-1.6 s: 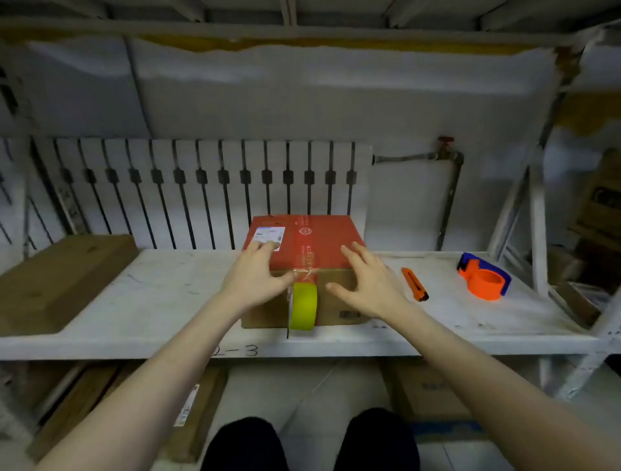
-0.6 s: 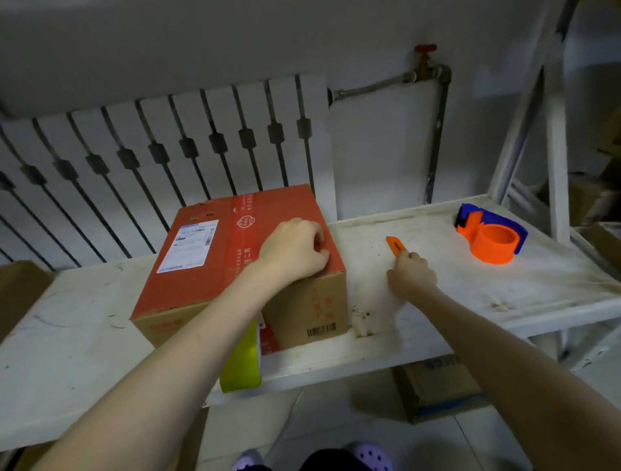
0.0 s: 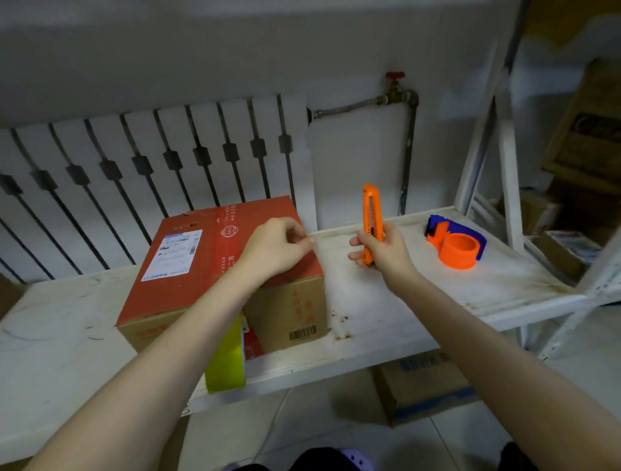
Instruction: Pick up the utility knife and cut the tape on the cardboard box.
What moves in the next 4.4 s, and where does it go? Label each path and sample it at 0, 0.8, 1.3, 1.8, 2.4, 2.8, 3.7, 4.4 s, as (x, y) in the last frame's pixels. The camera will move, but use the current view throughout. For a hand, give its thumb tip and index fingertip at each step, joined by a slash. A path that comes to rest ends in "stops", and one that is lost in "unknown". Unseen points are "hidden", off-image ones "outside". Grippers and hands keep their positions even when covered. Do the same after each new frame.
orange utility knife: (373, 224) (244, 264) (240, 282) (240, 249) (211, 286) (212, 286) (214, 288) (240, 311)
yellow tape roll: (226, 358) (226, 358) (226, 358) (226, 358) (226, 359) (227, 362) (234, 389) (232, 393)
left hand: (314, 234)/(309, 237) (232, 228)/(247, 248) (228, 250)/(240, 264) (215, 299)/(199, 318) (226, 330)/(210, 342) (226, 332)/(208, 344) (230, 337)/(213, 352) (232, 346)/(228, 355)
right hand: (359, 232)/(362, 231) (256, 267)/(246, 281) (248, 275)/(243, 299) (244, 256)/(258, 269) (221, 285)/(237, 285) (220, 288)/(236, 283) (221, 294)/(235, 286) (240, 312)/(252, 302)

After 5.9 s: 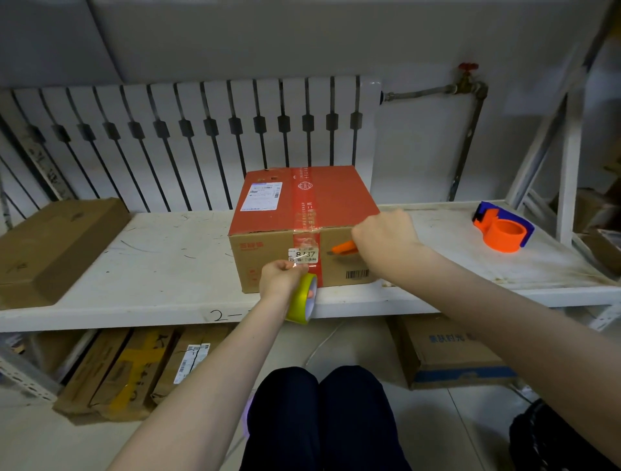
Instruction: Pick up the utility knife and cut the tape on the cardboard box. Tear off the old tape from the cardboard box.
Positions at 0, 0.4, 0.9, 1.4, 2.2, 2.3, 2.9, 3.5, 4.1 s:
orange utility knife: (353, 245) (356, 209) (339, 205) stops
yellow tape roll: (302, 298) (303, 298) (288, 310) (291, 273) (280, 205) (275, 197) (265, 192) (257, 194) (257, 194)
left hand: (310, 264)/(302, 271) (308, 265)/(300, 273) (305, 276)/(296, 279) (301, 235)/(295, 241) (293, 208)/(258, 154) (285, 206)/(265, 158) (265, 208)/(270, 181) (283, 244)/(292, 223) (279, 248)/(292, 221)
right hand: (366, 241)/(375, 247) (357, 210)/(367, 207) (349, 209)/(345, 191) (306, 215)/(303, 235) (307, 194)/(310, 212) (320, 193)/(321, 214) (341, 224)/(325, 216) (319, 254)/(322, 243) (310, 243)/(309, 247)

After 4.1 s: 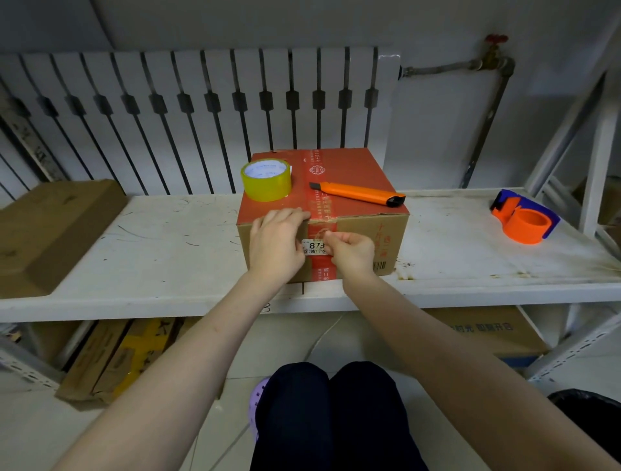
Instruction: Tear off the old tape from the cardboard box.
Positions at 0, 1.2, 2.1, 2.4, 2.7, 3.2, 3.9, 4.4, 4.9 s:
left hand: (293, 239)/(306, 210) (322, 222)/(309, 210) (314, 230)/(310, 211) (300, 236)/(305, 212) (308, 238)/(307, 214) (316, 239)/(304, 208) (319, 237)/(306, 211) (312, 245)/(306, 211) (317, 225)/(307, 209)
right hand: (326, 234)/(325, 238) (330, 235)/(344, 229) (329, 231)/(337, 215) (312, 232)/(335, 214) (314, 240)/(337, 217) (320, 237)/(335, 211) (326, 233)/(331, 211) (318, 228)/(333, 215) (323, 242)/(334, 214)

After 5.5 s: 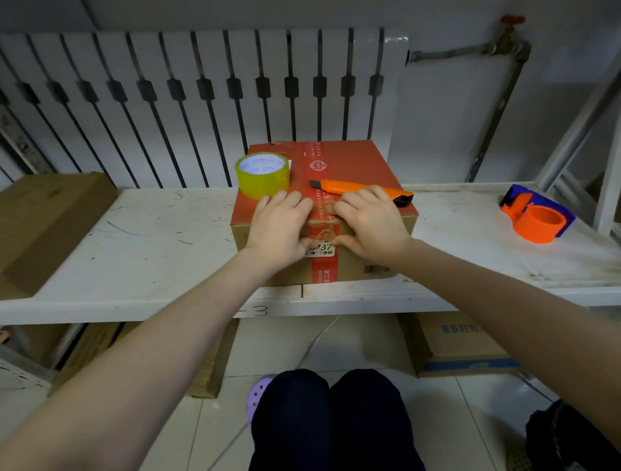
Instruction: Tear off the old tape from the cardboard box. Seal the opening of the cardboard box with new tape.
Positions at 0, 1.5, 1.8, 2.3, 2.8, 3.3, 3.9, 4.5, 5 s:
yellow tape roll: (263, 175) (263, 175) (263, 175) (263, 175) (267, 170) (305, 162) (335, 188) (350, 203) (327, 173)
left hand: (314, 241)/(306, 211) (310, 242)/(304, 207) (315, 236)/(306, 210) (304, 209)/(306, 206) (267, 190)/(278, 173) (309, 189)/(309, 168) (351, 211)/(350, 189) (364, 215)/(359, 201) (336, 188)/(325, 177)
right hand: (332, 243)/(338, 211) (325, 245)/(335, 212) (332, 229)/(333, 210) (331, 213)/(327, 207) (333, 213)/(325, 208) (326, 188)/(333, 140) (354, 181)/(350, 170) (371, 164)/(369, 157) (361, 156)/(366, 149)

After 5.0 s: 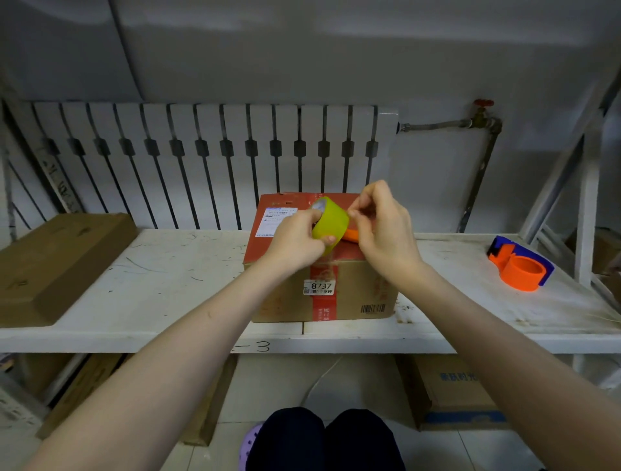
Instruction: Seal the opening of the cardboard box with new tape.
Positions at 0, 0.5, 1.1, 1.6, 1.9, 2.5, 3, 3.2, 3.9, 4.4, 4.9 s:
yellow tape roll: (328, 223) (325, 225) (313, 224) (318, 221) (322, 229) (318, 230) (316, 232) (317, 232) (323, 209) (327, 203) (327, 203)
left hand: (336, 235)/(326, 226) (337, 235)/(328, 234) (328, 222)/(319, 219) (332, 215)/(323, 198) (323, 196)/(304, 174) (311, 183)/(312, 184) (314, 188)/(316, 181) (320, 201)/(294, 174) (337, 226)/(339, 212) (343, 224)/(345, 209) (343, 225)/(344, 212)
right hand: (355, 211)/(359, 207) (345, 220)/(353, 226) (345, 222)/(353, 227) (342, 181)/(336, 174) (335, 183)/(329, 178) (360, 171)/(379, 141) (328, 184)/(326, 189) (325, 179)/(322, 187) (346, 190)/(345, 206) stops

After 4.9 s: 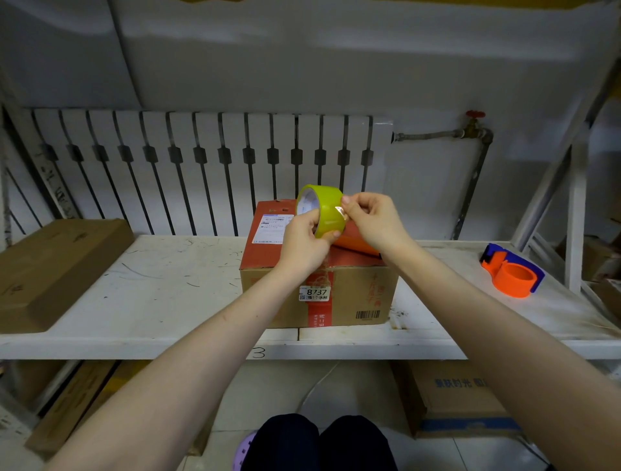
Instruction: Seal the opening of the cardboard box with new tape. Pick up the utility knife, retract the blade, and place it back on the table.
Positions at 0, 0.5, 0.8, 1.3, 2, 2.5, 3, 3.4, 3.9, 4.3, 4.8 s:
yellow tape roll: (322, 211) (318, 210) (317, 211) (316, 216) (315, 223) (327, 242) (382, 237) (454, 234) (474, 274) (480, 275) (480, 275)
left hand: (338, 232)/(339, 220) (337, 230)/(341, 220) (340, 230)/(341, 221) (337, 234)/(339, 227) (329, 235)/(332, 228) (344, 239)/(344, 232) (378, 212)/(381, 217) (403, 220)/(413, 230) (390, 218)/(395, 223) (375, 220)/(381, 224) (326, 224)/(331, 224)
right hand: (343, 195)/(342, 215) (338, 202)/(342, 223) (339, 202)/(343, 223) (351, 208)/(358, 219) (330, 230)/(322, 213) (354, 239)/(337, 218) (372, 251)/(374, 250) (449, 248)/(447, 239) (466, 284)/(470, 285) (441, 257)/(437, 247) (356, 244)/(367, 241)

